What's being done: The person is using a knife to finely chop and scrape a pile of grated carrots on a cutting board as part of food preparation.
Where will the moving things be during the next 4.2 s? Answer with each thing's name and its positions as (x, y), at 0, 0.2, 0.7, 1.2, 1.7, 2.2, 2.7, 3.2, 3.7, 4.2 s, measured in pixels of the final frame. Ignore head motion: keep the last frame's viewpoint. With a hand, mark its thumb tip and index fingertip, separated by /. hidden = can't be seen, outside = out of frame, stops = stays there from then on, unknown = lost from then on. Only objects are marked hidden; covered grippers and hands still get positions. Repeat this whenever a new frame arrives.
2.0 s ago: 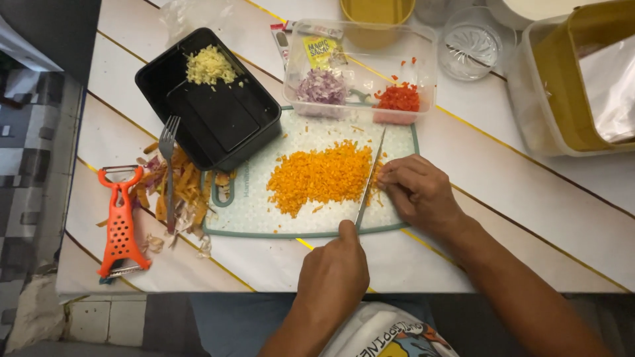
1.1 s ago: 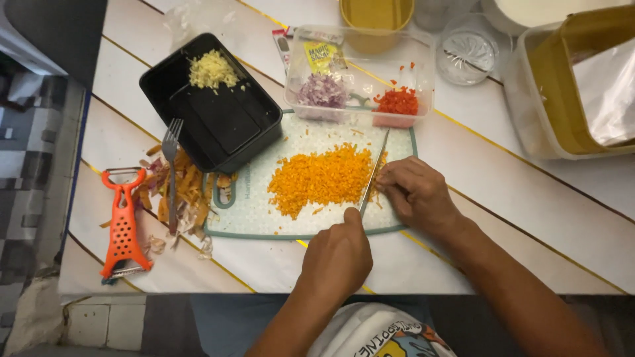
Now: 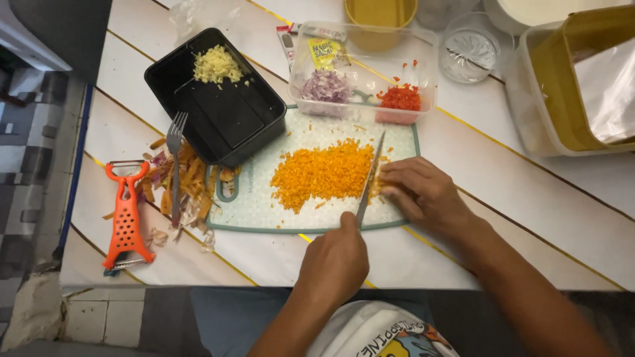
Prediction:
kitchen knife: (367, 190) (364, 192) (360, 186) (354, 188) (364, 191) (361, 202) (367, 195) (368, 196) (365, 193) (371, 195)
left hand: (346, 244)/(351, 241) (351, 242)/(347, 244) (355, 232)/(350, 238) (348, 235)/(342, 242) (358, 238)/(351, 242) (351, 253)/(345, 256) (347, 250)/(350, 240) (350, 252)/(351, 248) (352, 243)/(350, 243) (351, 254)/(354, 245)
right hand: (383, 190)/(381, 181) (383, 204)/(388, 175) (384, 182)/(383, 167) (379, 202)/(377, 169) (375, 203)/(375, 181) (375, 187)/(378, 184) (375, 185)/(379, 184) (382, 183)/(380, 182) stops

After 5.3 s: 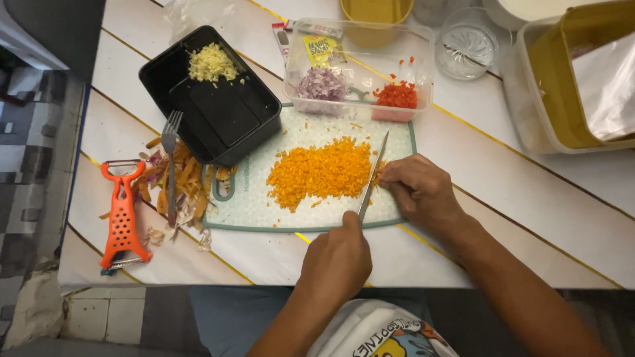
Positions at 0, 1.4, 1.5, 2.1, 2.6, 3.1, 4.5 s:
kitchen knife: (370, 188) (360, 187) (360, 189) (351, 186) (341, 188) (340, 189) (331, 185)
left hand: (347, 244)/(351, 238) (353, 232)/(346, 238) (353, 233)/(347, 239) (348, 233)/(340, 239) (340, 235)/(332, 242) (338, 234)/(329, 245) (333, 224)/(327, 237)
right hand: (381, 180)/(382, 181) (388, 196)/(389, 166) (393, 198)/(398, 162) (394, 176)/(393, 159) (382, 143)/(354, 132) (410, 194)/(403, 165) (378, 182)/(378, 177)

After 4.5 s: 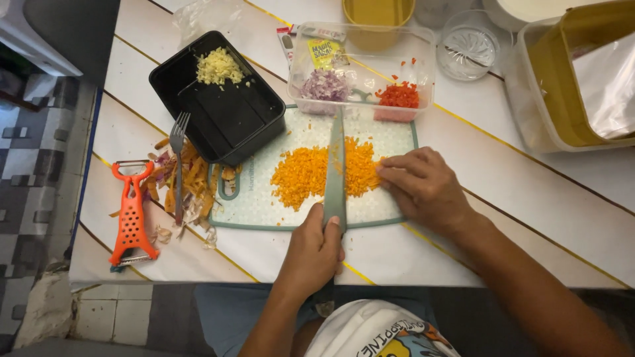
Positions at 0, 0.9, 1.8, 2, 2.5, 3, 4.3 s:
kitchen knife: (334, 182) (325, 201) (359, 227) (358, 229) (350, 224) (352, 204) (368, 192)
left hand: (336, 220)/(330, 233) (318, 251)/(309, 260) (336, 280)/(333, 280) (335, 282)/(335, 281) (331, 279)/(326, 279) (342, 252)/(334, 257) (343, 251)/(349, 243)
right hand: (380, 179)/(380, 174) (374, 193)/(369, 201) (378, 198)/(380, 198) (378, 198)/(380, 198) (382, 200)/(389, 187) (374, 185)/(373, 164) (377, 180)/(378, 178)

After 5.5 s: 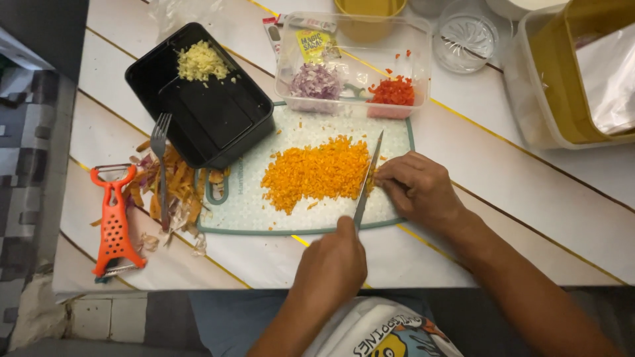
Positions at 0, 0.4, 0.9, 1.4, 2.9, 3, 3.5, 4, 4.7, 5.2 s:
left hand: (351, 244)/(347, 244) (346, 252)/(346, 248) (346, 242)/(344, 241) (347, 252)/(349, 246) (352, 243)/(345, 246) (352, 243)/(345, 248) (354, 242)/(345, 247) (350, 251)/(343, 252) (345, 257)/(349, 250) (350, 255)/(350, 252)
right hand: (377, 177)/(378, 180) (378, 179)/(379, 182) (383, 180)/(379, 181) (383, 179)/(382, 181) (386, 173)/(380, 170) (393, 172)/(384, 164) (379, 185)/(378, 179) (380, 181)/(382, 181) (383, 178)/(383, 181) (388, 177)/(383, 178)

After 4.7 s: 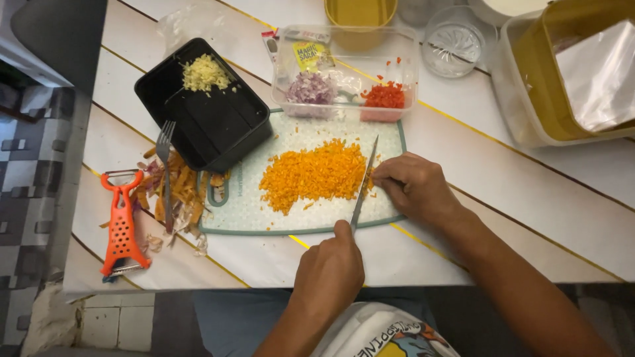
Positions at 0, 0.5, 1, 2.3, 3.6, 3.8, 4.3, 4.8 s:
kitchen knife: (362, 194) (363, 195) (360, 193) (356, 190) (358, 187) (357, 190) (362, 189) (341, 190)
left hand: (339, 254)/(343, 248) (344, 252)/(344, 250) (351, 241)/(344, 244) (348, 236)/(340, 241) (336, 241)/(341, 234) (335, 246)/(336, 242) (337, 243)/(342, 239) (337, 232)/(328, 236)
right hand: (374, 177)/(374, 180) (379, 177)/(374, 177) (384, 178)/(379, 171) (388, 167)/(378, 162) (378, 174)/(374, 170) (380, 183)/(377, 166) (381, 177)/(378, 169) (369, 175)/(366, 171)

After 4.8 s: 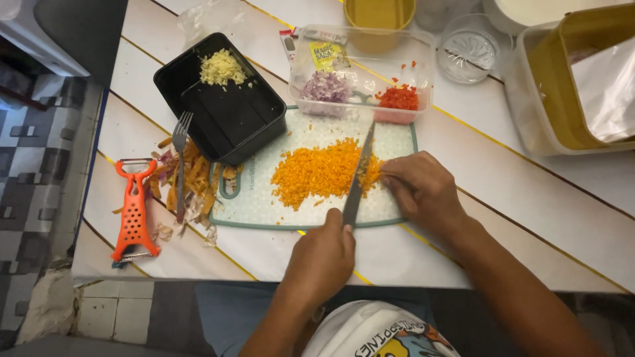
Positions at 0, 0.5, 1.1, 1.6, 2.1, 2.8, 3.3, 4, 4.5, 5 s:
kitchen knife: (355, 188) (336, 212) (319, 214) (287, 199) (269, 203) (318, 213) (317, 212) (286, 223) (242, 224) (246, 233)
pile of chopped carrot: (322, 172) (317, 175) (314, 177) (317, 172) (320, 174) (324, 177) (320, 178) (311, 178) (318, 177) (323, 177)
left hand: (350, 230)/(339, 233) (332, 243)/(319, 260) (311, 252)/(303, 270) (283, 239)/(288, 250) (271, 243)/(279, 237) (302, 257)/(300, 259) (275, 249)/(286, 221) (242, 250)/(250, 229) (223, 267)/(215, 247) (242, 277)/(242, 270)
right hand: (384, 175)/(382, 171) (381, 187)/(355, 172) (380, 181)/(356, 163) (367, 187)/(359, 183) (338, 209)/(332, 204) (382, 201)/(382, 194) (368, 229)/(364, 209) (337, 213)/(322, 187) (356, 169)/(347, 167) (373, 194)/(372, 166)

